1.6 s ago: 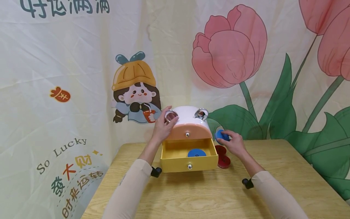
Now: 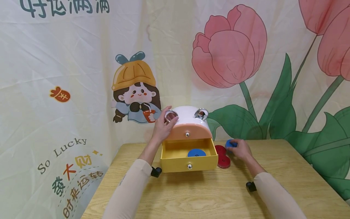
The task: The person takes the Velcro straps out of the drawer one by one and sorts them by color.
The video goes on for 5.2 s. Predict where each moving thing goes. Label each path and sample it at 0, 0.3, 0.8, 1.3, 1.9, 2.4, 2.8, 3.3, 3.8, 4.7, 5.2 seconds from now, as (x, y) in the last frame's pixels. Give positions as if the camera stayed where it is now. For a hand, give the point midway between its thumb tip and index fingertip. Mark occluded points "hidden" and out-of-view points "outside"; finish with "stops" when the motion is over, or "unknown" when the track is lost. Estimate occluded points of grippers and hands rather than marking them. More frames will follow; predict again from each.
right hand: (219, 143) (221, 145) (221, 146) (220, 148) (220, 147) (216, 137) (209, 130) (201, 128) (193, 130) (186, 136) (182, 141)

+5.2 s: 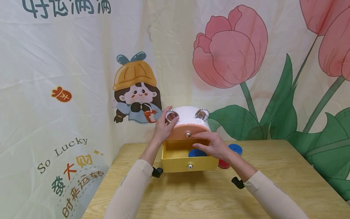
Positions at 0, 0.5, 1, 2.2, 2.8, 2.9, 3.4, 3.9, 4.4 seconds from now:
blue Velcro strap roll: (197, 154) (197, 154) (196, 154) (194, 153) (194, 152) (194, 152) (194, 153) (192, 153) (190, 152)
right hand: (183, 141) (182, 149) (183, 154) (184, 155) (183, 155) (183, 155) (183, 156) (182, 154) (181, 152)

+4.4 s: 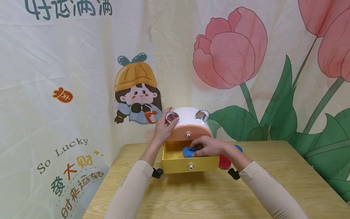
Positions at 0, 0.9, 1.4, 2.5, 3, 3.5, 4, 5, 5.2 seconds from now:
blue Velcro strap roll: (190, 152) (192, 145) (198, 143) (211, 139) (219, 138) (225, 141) (229, 144) (235, 151) (236, 153)
right hand: (181, 152) (183, 146) (188, 144) (201, 139) (209, 138) (214, 140) (218, 145) (222, 151) (223, 152)

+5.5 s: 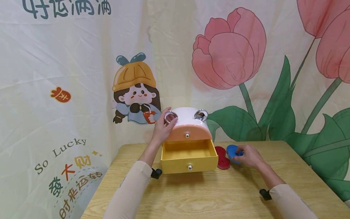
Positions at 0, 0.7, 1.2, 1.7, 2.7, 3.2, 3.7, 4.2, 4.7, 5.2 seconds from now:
right hand: (223, 155) (226, 159) (226, 161) (225, 162) (216, 143) (211, 140) (205, 140) (198, 145) (190, 155) (186, 160)

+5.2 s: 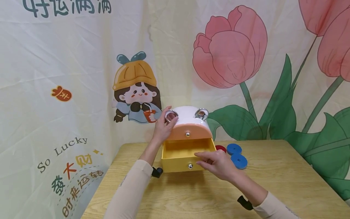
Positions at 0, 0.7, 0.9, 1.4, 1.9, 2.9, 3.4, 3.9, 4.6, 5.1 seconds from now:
yellow drawer: (190, 159) (190, 159) (190, 159) (189, 159) (188, 156) (188, 150) (187, 148) stops
right hand: (186, 159) (181, 167) (180, 167) (179, 165) (178, 162) (177, 153) (177, 151) (177, 148) (177, 148) (177, 153)

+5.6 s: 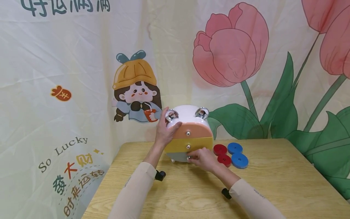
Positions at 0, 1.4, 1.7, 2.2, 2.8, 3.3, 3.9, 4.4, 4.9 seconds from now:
grey-green drawer: (188, 157) (187, 157) (188, 157) (188, 159) (188, 162) (189, 163) (189, 166) (189, 167) (189, 169)
right hand: (178, 158) (177, 159) (177, 159) (178, 162) (178, 166) (178, 168) (179, 172) (179, 175) (180, 177)

